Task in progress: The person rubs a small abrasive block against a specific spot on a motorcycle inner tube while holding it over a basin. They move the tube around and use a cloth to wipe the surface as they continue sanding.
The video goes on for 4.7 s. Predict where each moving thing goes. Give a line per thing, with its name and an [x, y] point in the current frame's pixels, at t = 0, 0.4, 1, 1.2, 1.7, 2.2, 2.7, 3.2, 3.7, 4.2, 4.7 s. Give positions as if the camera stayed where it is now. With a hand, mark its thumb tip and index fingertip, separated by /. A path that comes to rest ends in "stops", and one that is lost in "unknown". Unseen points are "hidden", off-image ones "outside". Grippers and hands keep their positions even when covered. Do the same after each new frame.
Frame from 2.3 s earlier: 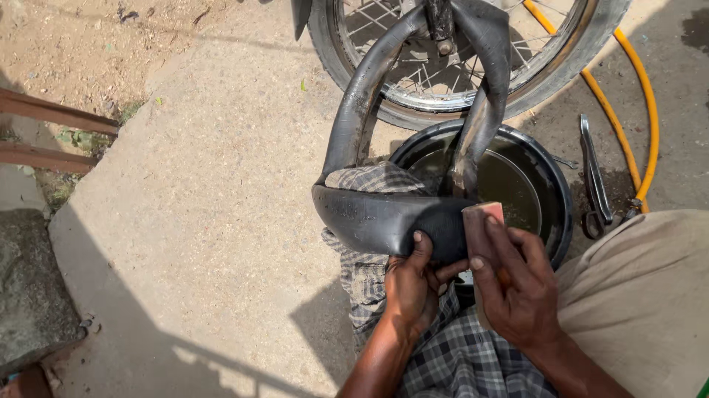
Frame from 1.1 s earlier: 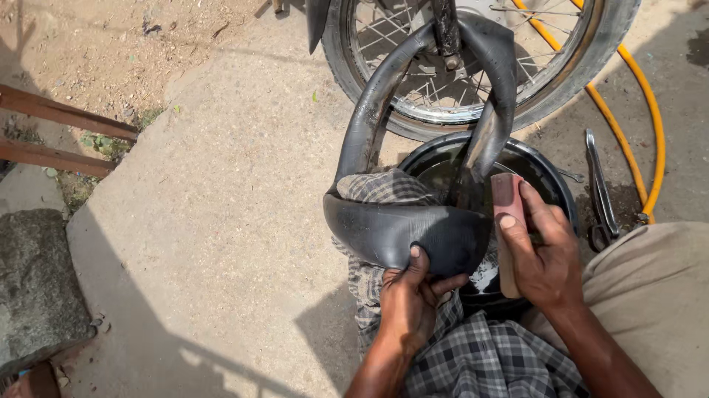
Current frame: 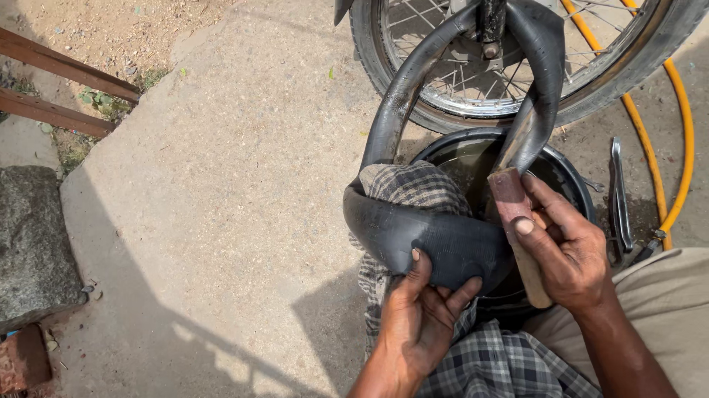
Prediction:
black rubber inner tube: [423, 240] [411, 227] [409, 220] [404, 217] [414, 236] [410, 222] [410, 226] [405, 209] [401, 219] [403, 218] [404, 225]
wooden sanding block with reddish sandpaper: [518, 227] [494, 249] [477, 269] [476, 209] [513, 220] [487, 281] [502, 251] [480, 226] [478, 211] [487, 200] [502, 207]
left hand: [420, 251]/[445, 249] [434, 240]/[448, 223] [446, 242]/[455, 228] [446, 238]/[458, 235] [453, 250]/[463, 234] [461, 255]/[479, 249] [431, 241]/[448, 233] [441, 225]/[453, 217] [445, 224]/[458, 227] [446, 220]/[463, 231] [443, 237]/[457, 239]
right hand: [518, 226]/[526, 181] [483, 262]/[502, 213] [467, 268]/[486, 226] [467, 233]/[484, 194] [498, 235]/[518, 196] [478, 266]/[496, 224] [509, 251]/[521, 212] [460, 244]/[477, 199] [467, 239]/[477, 198] [471, 215]/[482, 174] [483, 219]/[500, 177]

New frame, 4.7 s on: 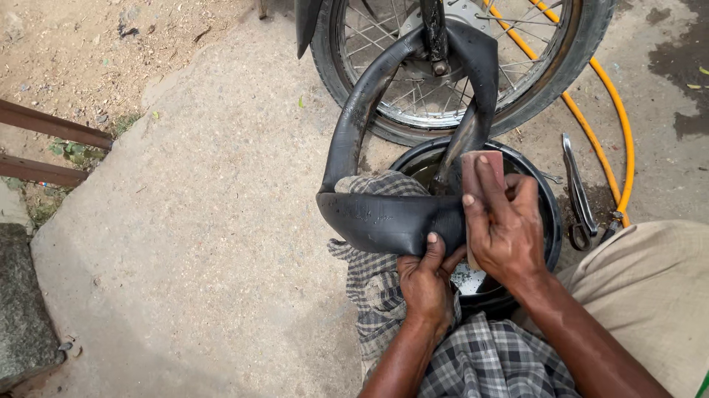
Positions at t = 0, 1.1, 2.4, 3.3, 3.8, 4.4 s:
black rubber inner tube: [393, 222] [406, 224] [400, 217] [406, 221] [404, 232] [398, 219]
wooden sanding block with reddish sandpaper: [482, 196] [499, 242] [476, 257] [491, 239] [493, 196] [492, 220]
left hand: [430, 232]/[443, 233] [439, 234]/[448, 229] [444, 230]/[448, 222] [455, 244]/[454, 232] [447, 241]/[457, 232] [384, 231]/[405, 226]
right hand: [466, 208]/[478, 169] [483, 241]/[498, 204] [474, 240]/[488, 200] [480, 245]/[495, 208] [489, 214]/[507, 176] [482, 214]/[492, 184]

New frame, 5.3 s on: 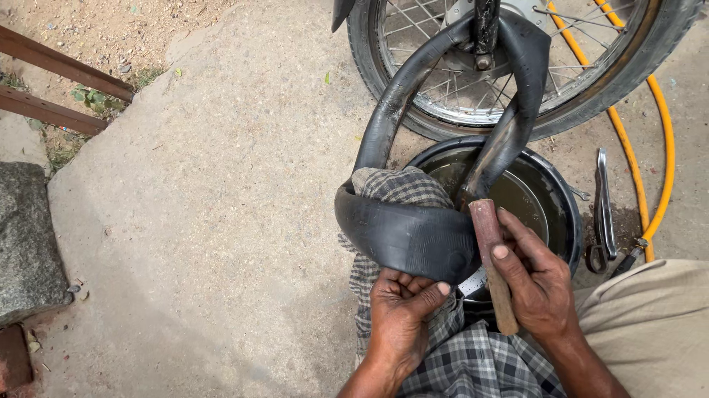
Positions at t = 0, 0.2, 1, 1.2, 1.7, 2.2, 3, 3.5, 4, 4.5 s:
black rubber inner tube: [408, 238] [409, 237] [408, 236] [407, 235] [397, 218] [393, 239] [399, 222] [385, 222] [402, 233] [404, 211]
wooden sanding block with reddish sandpaper: [492, 254] [491, 258] [486, 270] [471, 275] [462, 230] [487, 221] [455, 257] [446, 208] [492, 237] [470, 262]
left hand: [444, 285]/[425, 260] [451, 287]/[444, 277] [445, 278]/[449, 279] [447, 270]/[453, 269] [449, 264]/[455, 264] [434, 263]/[440, 256] [437, 260]/[439, 254] [435, 265]/[440, 266] [442, 250]/[447, 245] [450, 257]/[455, 254]
right hand: [497, 257]/[499, 225] [499, 258]/[501, 225] [484, 276]/[493, 235] [458, 289]/[471, 250] [460, 246]/[471, 213] [495, 225]/[508, 187] [440, 275]/[447, 234] [452, 225]/[461, 191] [476, 241]/[491, 203] [457, 268]/[467, 233]

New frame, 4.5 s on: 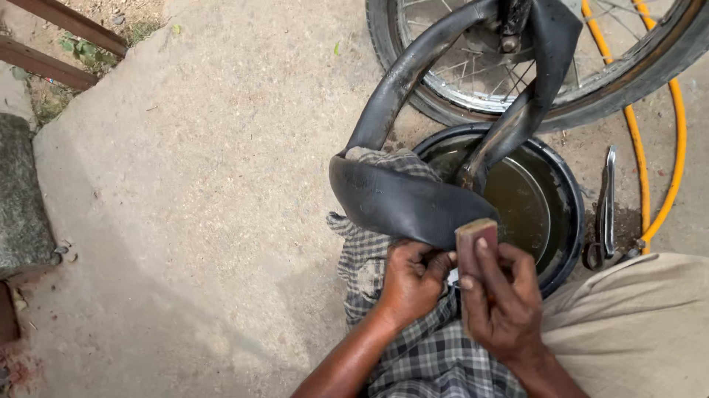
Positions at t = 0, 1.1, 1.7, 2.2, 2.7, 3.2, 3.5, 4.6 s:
black rubber inner tube: [408, 206] [399, 218] [396, 213] [393, 224] [409, 215] [396, 208] [395, 217] [416, 232]
wooden sanding block with reddish sandpaper: [476, 263] [480, 261] [461, 200] [460, 209] [483, 262] [457, 231] [460, 260] [499, 270]
left hand: [455, 255]/[460, 252] [442, 255]/[446, 251] [449, 262]/[454, 262] [447, 259]/[450, 254] [452, 262]/[454, 259] [451, 272]/[452, 266] [443, 262]/[444, 258] [399, 250]/[420, 245]
right hand: [462, 269]/[474, 233] [477, 247]/[485, 209] [448, 242]/[456, 206] [460, 244]/[465, 207] [469, 262]/[478, 224] [445, 253]/[446, 219] [453, 265]/[454, 230] [508, 262]/[510, 226]

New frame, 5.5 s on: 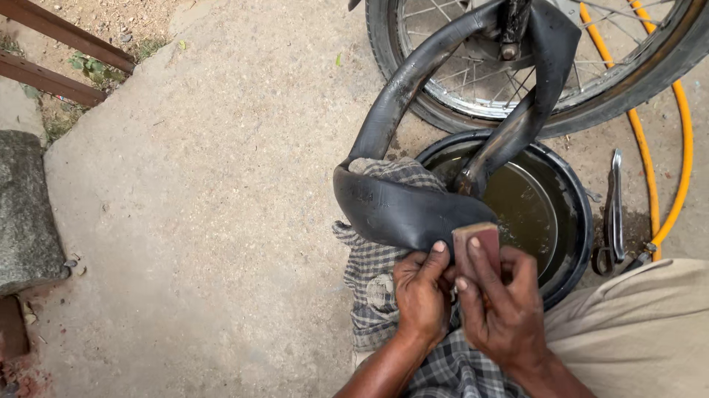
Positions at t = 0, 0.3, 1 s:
black rubber inner tube: [410, 214] [407, 214] [411, 229]
wooden sanding block with reddish sandpaper: [476, 263] [470, 265] [496, 248]
right hand: [459, 267]/[470, 225] [468, 249]/[479, 207] [480, 244]/[490, 203]

